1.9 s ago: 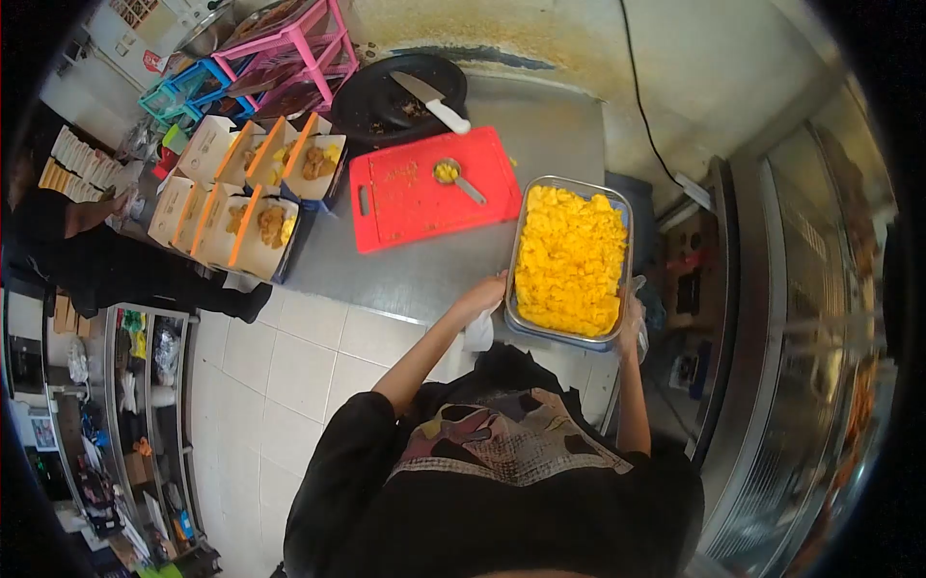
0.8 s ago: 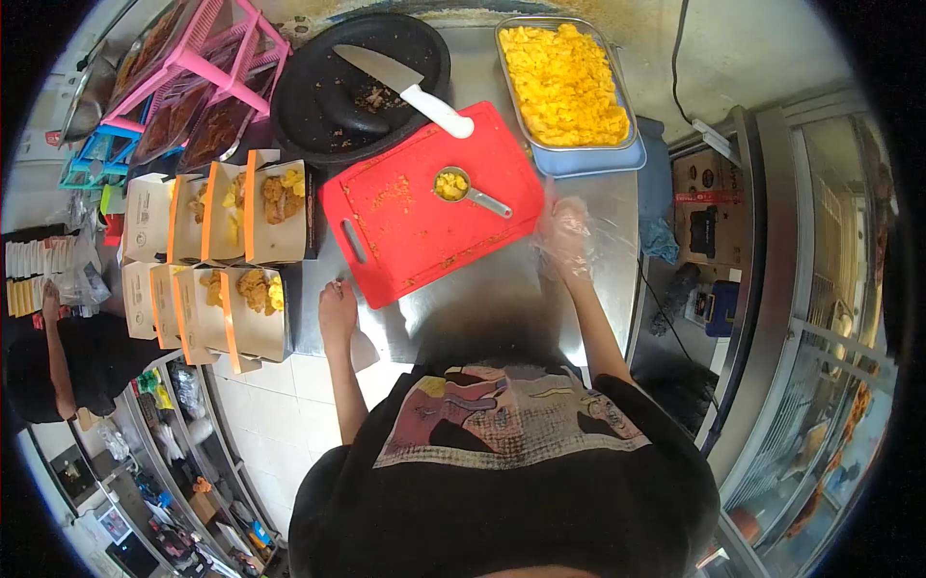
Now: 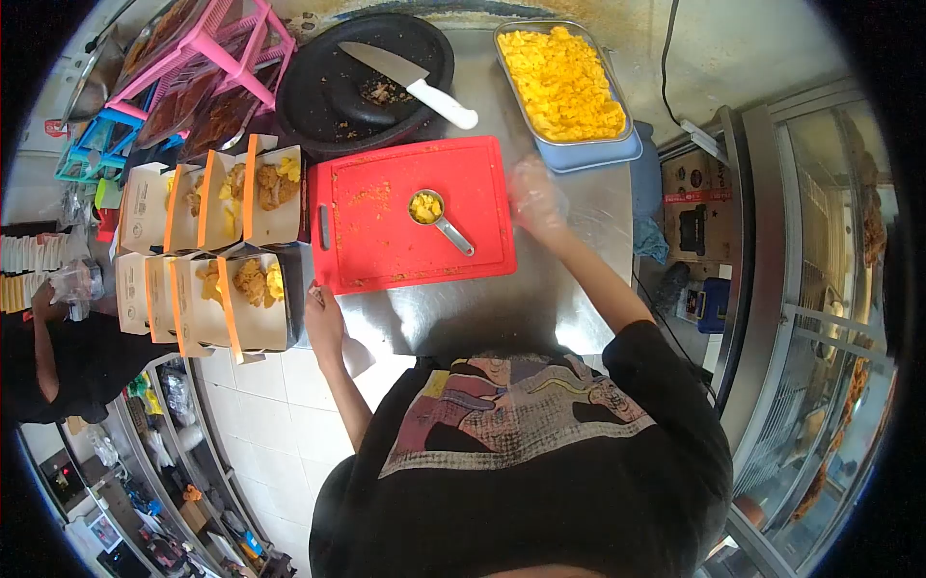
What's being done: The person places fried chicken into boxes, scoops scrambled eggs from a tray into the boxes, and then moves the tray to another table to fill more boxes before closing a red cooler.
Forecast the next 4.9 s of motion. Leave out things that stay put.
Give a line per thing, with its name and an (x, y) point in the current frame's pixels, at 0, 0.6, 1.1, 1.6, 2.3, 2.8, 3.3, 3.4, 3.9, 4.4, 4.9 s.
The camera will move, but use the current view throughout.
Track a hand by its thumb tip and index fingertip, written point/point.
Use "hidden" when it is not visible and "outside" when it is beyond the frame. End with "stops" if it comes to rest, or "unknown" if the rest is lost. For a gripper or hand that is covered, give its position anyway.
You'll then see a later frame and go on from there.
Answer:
metal measuring scoop: (437, 217) (437, 217) (437, 217) (437, 217) (534, 98) (517, 122) (525, 114) (534, 102) (305, 133) (104, 256) (92, 227)
white paper receipt: (354, 355) (351, 350) (344, 357) (331, 336) (494, 198) (512, 180) (505, 186) (498, 194) (305, 406) (153, 403) (146, 284)
left hand: (325, 286)/(321, 286) (320, 277)/(316, 271) (314, 284)/(314, 278) (335, 305)/(324, 282) (496, 158)/(506, 156) (497, 136)/(507, 139) (500, 144)/(511, 138) (490, 159)/(503, 154) (295, 374)/(314, 356) (139, 385)/(143, 371) (124, 252)/(126, 235)
right hand: (522, 185)/(520, 179) (595, 193)/(596, 196) (636, 142)/(642, 133) (546, 188)/(559, 192) (547, 113)/(555, 118) (532, 145)/(534, 137) (552, 125)/(546, 125) (558, 111)/(550, 108) (340, 140)/(329, 147) (103, 256)/(107, 261) (87, 228)/(91, 232)

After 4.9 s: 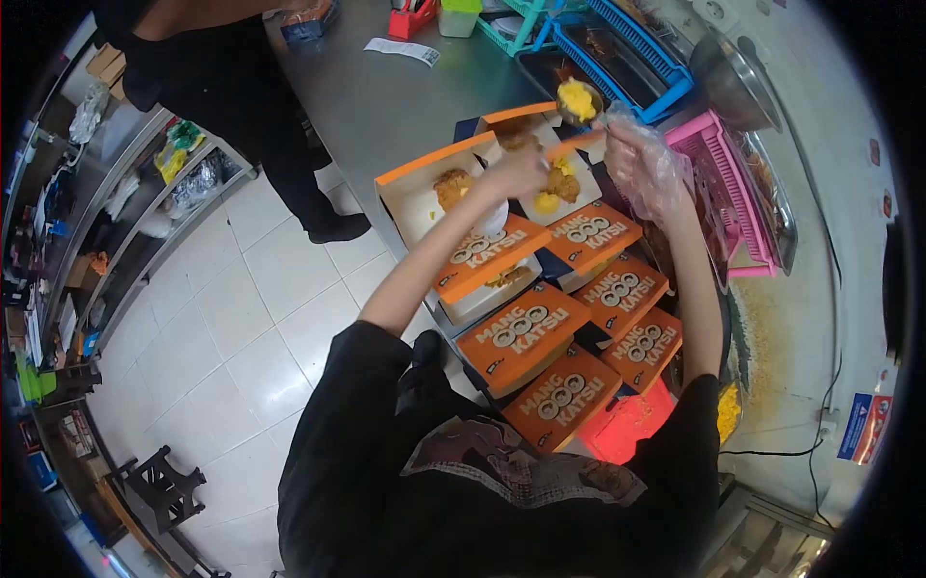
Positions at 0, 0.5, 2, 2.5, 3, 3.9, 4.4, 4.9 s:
metal measuring scoop: (583, 104) (543, 138) (701, 441) hidden hidden hidden hidden hidden
white paper receipt: (492, 218) (487, 241) (576, 413) (357, 127) (376, 139) (338, 139) (365, 164) hidden
orange takeout box with chicken and egg: (437, 195) (437, 195) (437, 195) (437, 195) (434, 185) (393, 78) (395, 103) hidden
left hand: (546, 178)/(547, 154) (547, 207)/(554, 200) (601, 358)/(616, 300) (377, 101)/(387, 98) (380, 141)/(376, 118) (350, 151)/(331, 119) (423, 259)/(432, 213) (445, 401)/(451, 355)
right hand: (616, 125)/(602, 128) (563, 153)/(559, 142) (707, 453)/(712, 456) (583, 357)/(593, 342) (381, 236)/(385, 220) (349, 129)/(360, 125) (379, 349)/(396, 341) outside

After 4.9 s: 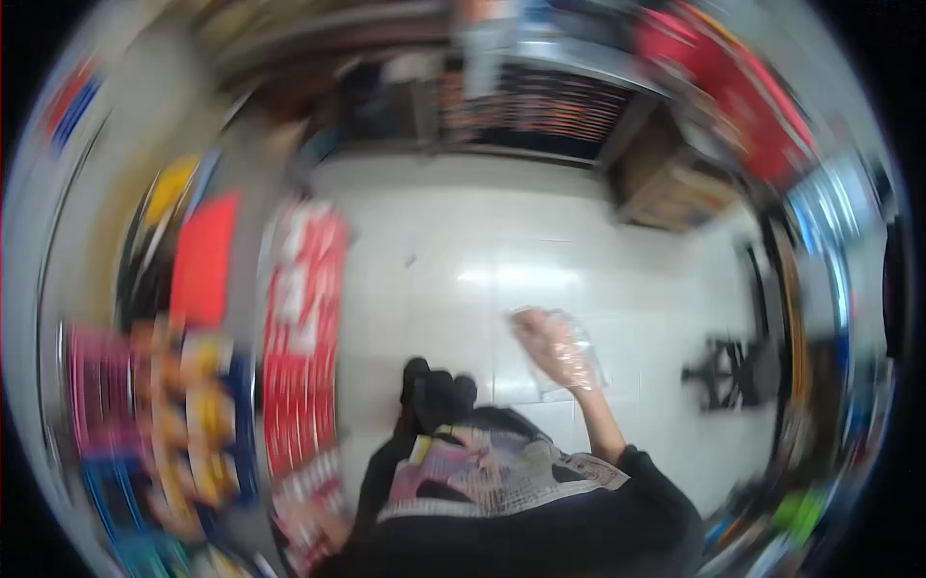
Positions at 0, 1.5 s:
left hand: (260, 442)/(245, 461) (772, 114)/(780, 107)
right hand: (518, 332)/(518, 322) (780, 237)/(776, 239)

